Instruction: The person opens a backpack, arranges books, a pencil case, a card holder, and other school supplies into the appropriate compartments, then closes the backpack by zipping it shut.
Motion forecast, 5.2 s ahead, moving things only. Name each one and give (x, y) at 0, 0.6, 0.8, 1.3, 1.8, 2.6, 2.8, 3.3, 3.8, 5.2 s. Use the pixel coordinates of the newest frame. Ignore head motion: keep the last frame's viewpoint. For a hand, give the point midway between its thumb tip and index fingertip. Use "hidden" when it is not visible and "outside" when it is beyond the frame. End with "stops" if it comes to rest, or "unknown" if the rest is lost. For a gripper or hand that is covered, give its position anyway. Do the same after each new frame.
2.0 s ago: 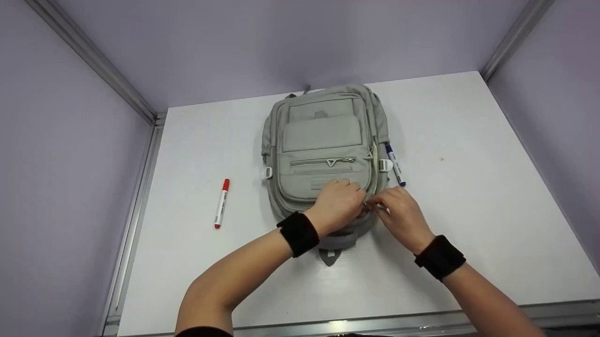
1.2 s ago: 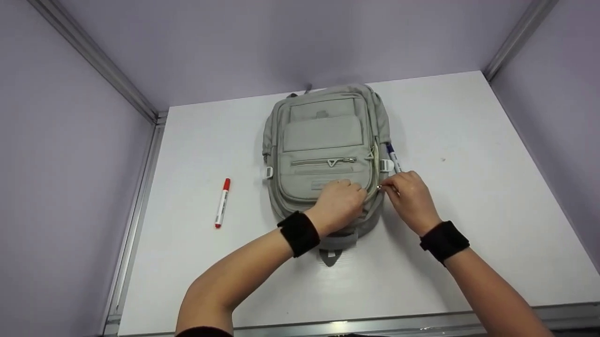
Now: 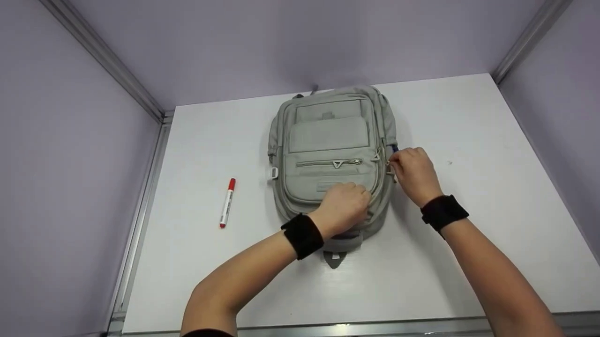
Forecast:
left hand: (363, 203) (362, 204) (362, 204) (362, 204) (362, 206) (349, 195) (347, 194) stops
right hand: (390, 160) (389, 147) (389, 144) (388, 138) (388, 136) (381, 149) (380, 149) (382, 153) (384, 159) (382, 190)

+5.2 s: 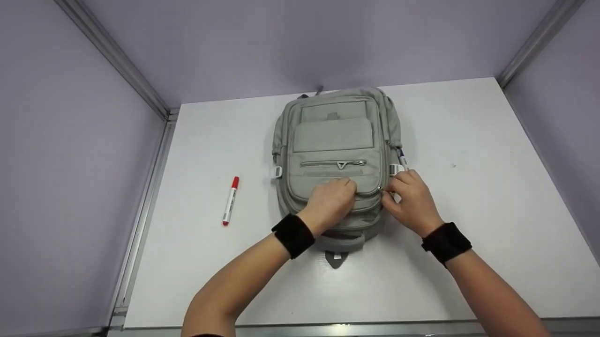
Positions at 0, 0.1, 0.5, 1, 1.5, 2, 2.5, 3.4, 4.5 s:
left hand: (349, 192) (349, 192) (351, 193) (367, 196) (361, 195) (348, 199) (334, 201) (321, 202) (292, 196)
right hand: (386, 191) (384, 194) (371, 200) (370, 198) (367, 190) (368, 189) (368, 186) (336, 195) (338, 187)

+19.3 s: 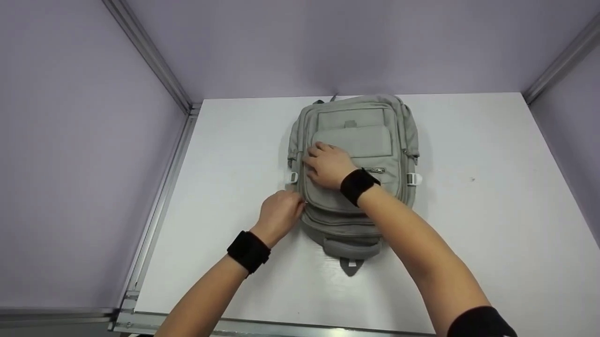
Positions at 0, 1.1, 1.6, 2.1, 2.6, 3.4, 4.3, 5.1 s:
left hand: (303, 203) (302, 206) (314, 215) (333, 218) (340, 218) (338, 205) (336, 205) (366, 206)
right hand: (306, 164) (361, 206) (362, 205) (362, 206) (353, 213) (346, 215) (377, 213) (386, 213)

